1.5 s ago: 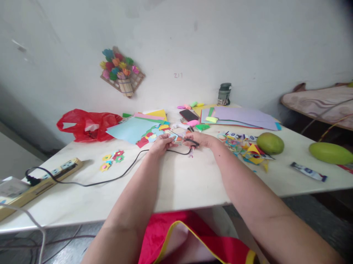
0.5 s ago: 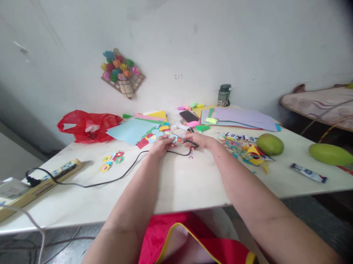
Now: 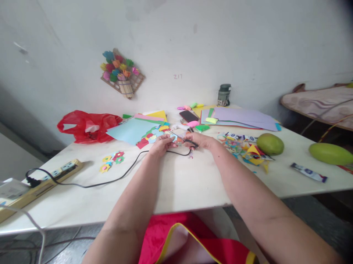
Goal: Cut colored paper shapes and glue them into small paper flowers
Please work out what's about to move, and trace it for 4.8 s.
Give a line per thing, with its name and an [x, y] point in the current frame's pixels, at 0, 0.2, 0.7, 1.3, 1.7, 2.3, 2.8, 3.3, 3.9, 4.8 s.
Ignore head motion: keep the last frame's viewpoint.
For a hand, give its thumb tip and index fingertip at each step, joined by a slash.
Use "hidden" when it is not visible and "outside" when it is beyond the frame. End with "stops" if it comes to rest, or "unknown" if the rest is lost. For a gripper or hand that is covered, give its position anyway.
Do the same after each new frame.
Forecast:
black-handled scissors: [184, 139] [184, 139] [184, 140] [183, 140] [184, 139] [183, 139] [183, 139] [183, 139] [183, 139] [186, 130]
right hand: [182, 145]/[183, 145] [182, 145]/[183, 145] [183, 144]/[184, 144] [182, 144]/[184, 144] [182, 143]/[183, 143] [182, 144]/[180, 144] [181, 145]/[179, 143] [181, 146]/[182, 144] [180, 145]/[181, 144] [182, 138]/[184, 134]

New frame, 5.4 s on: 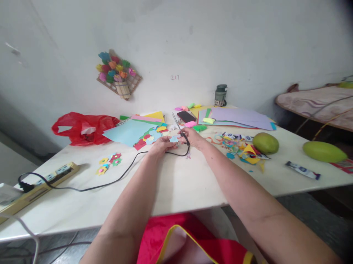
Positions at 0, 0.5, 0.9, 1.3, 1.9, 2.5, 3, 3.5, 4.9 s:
black-handled scissors: [181, 131] [181, 131] [185, 130] [183, 130] [183, 130] [183, 135] [182, 138] hidden [181, 139]
left hand: [177, 144]/[174, 141] [175, 140]/[171, 140] [175, 140]/[173, 141] [176, 141]/[173, 143] [176, 140]/[171, 141] [172, 137]/[168, 138] stops
right hand: [178, 141]/[179, 134] [178, 140]/[179, 134] [179, 137]/[181, 132] [178, 139]/[180, 133] [179, 139]/[180, 132] [180, 141]/[183, 141] [181, 140]/[187, 144] unknown

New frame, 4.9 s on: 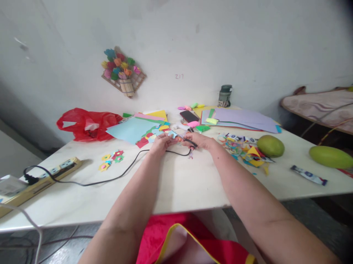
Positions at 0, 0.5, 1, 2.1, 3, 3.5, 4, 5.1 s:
black-handled scissors: [184, 139] [184, 138] [184, 138] [184, 138] [184, 138] [185, 137] [185, 135] [184, 131]
small light blue paper piece: [173, 134] [172, 134] [172, 134] [174, 134] [174, 134] [174, 134] [176, 134] [178, 142]

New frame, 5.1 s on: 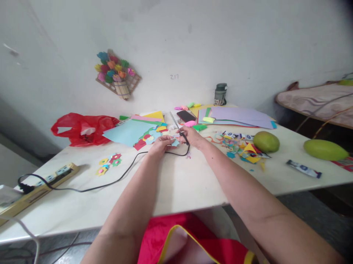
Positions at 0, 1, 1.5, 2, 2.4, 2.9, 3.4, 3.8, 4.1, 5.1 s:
black-handled scissors: [180, 131] [182, 138] stops
right hand: [177, 140]/[177, 134] [179, 146]/[179, 144] [179, 146]/[180, 145] stops

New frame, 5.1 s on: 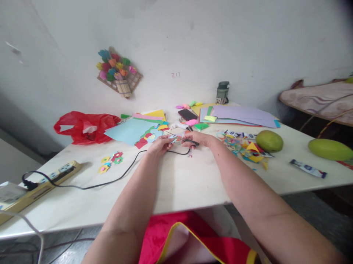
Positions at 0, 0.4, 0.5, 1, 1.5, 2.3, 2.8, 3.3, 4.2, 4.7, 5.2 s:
black-handled scissors: [183, 139] [183, 139] [183, 139] [183, 139] [184, 130] [184, 129] [183, 129] [183, 135] stops
right hand: [181, 147]/[183, 145] [182, 147]/[183, 145] [182, 147]/[183, 145] [182, 146]/[183, 145] [180, 139]/[181, 134] [180, 136]/[181, 128] [180, 137]/[180, 130] [179, 140]/[183, 140] [180, 143]/[184, 143] stops

